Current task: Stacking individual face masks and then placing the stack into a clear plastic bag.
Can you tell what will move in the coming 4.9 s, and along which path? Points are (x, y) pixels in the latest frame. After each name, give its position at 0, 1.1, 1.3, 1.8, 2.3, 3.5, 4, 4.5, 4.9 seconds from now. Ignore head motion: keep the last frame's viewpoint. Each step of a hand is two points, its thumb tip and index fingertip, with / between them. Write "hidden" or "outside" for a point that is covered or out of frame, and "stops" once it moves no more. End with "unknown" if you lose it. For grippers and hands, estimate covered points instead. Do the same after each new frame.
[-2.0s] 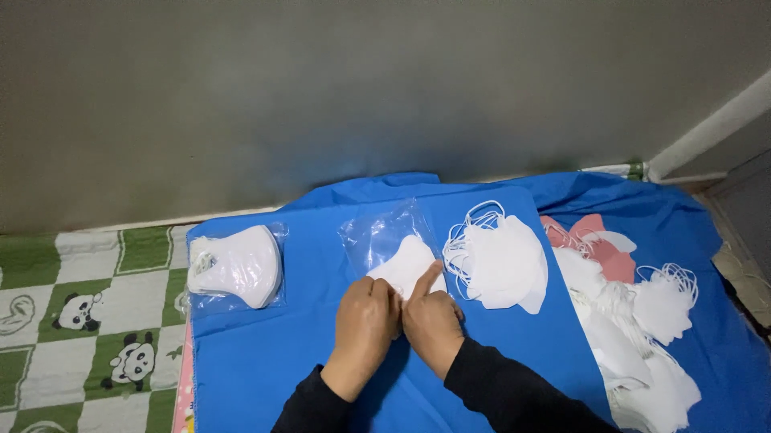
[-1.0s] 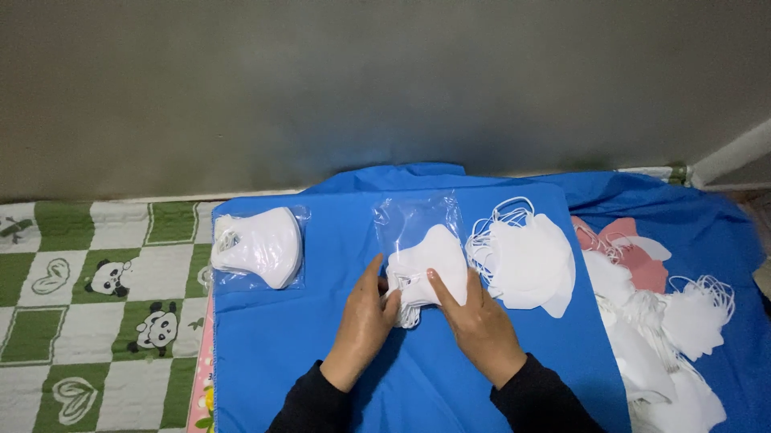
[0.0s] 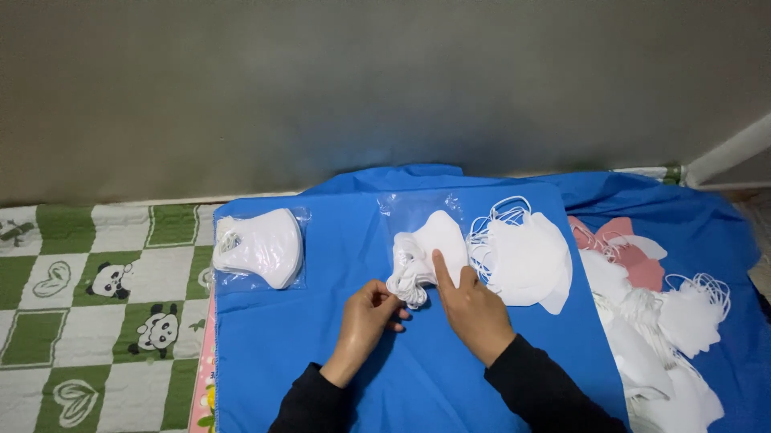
stack of white face masks: (430, 254) (418, 251) (417, 249) (418, 249) (417, 251) (415, 253) (414, 255) (410, 258) (409, 267)
clear plastic bag: (425, 249) (411, 258) (411, 256) (413, 255) (411, 258) (408, 258) (408, 260) (407, 264) (405, 275)
left hand: (400, 296)/(398, 299) (410, 289)/(416, 253) (391, 294)/(392, 256) (414, 279)/(401, 245) (395, 293)/(396, 261) (394, 267)/(388, 236) (380, 251)/(378, 243) (377, 273)/(374, 241) (381, 304)/(379, 262)
right hand: (452, 286)/(441, 248) (429, 289)/(428, 254) (435, 290)/(430, 258) (428, 290)/(432, 262) (435, 285)/(436, 262) (438, 288)/(432, 262) (431, 280)/(429, 263) (438, 283)/(432, 262) (446, 295)/(433, 268)

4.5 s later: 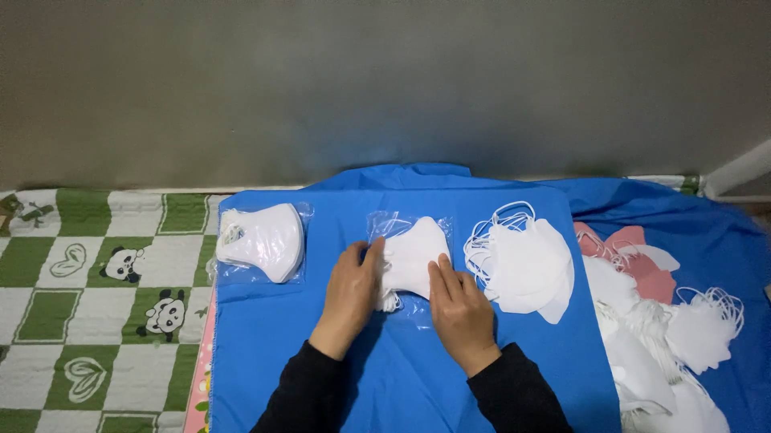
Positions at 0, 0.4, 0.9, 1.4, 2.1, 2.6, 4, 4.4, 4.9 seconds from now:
left hand: (379, 271)/(378, 239) (382, 302)/(381, 259) (393, 309)/(400, 279) (417, 315)/(429, 280) (409, 294)/(415, 283) (390, 315)/(399, 293) (384, 288)/(381, 289) (383, 284)/(373, 290) (402, 292)/(380, 259)
right hand: (440, 283)/(434, 262) (447, 296)/(435, 268) (450, 322)/(430, 290) (422, 361)/(412, 331) (458, 358)/(430, 321) (458, 350)/(437, 318) (455, 292)/(457, 275) (452, 288)/(465, 262) (452, 288)/(461, 263)

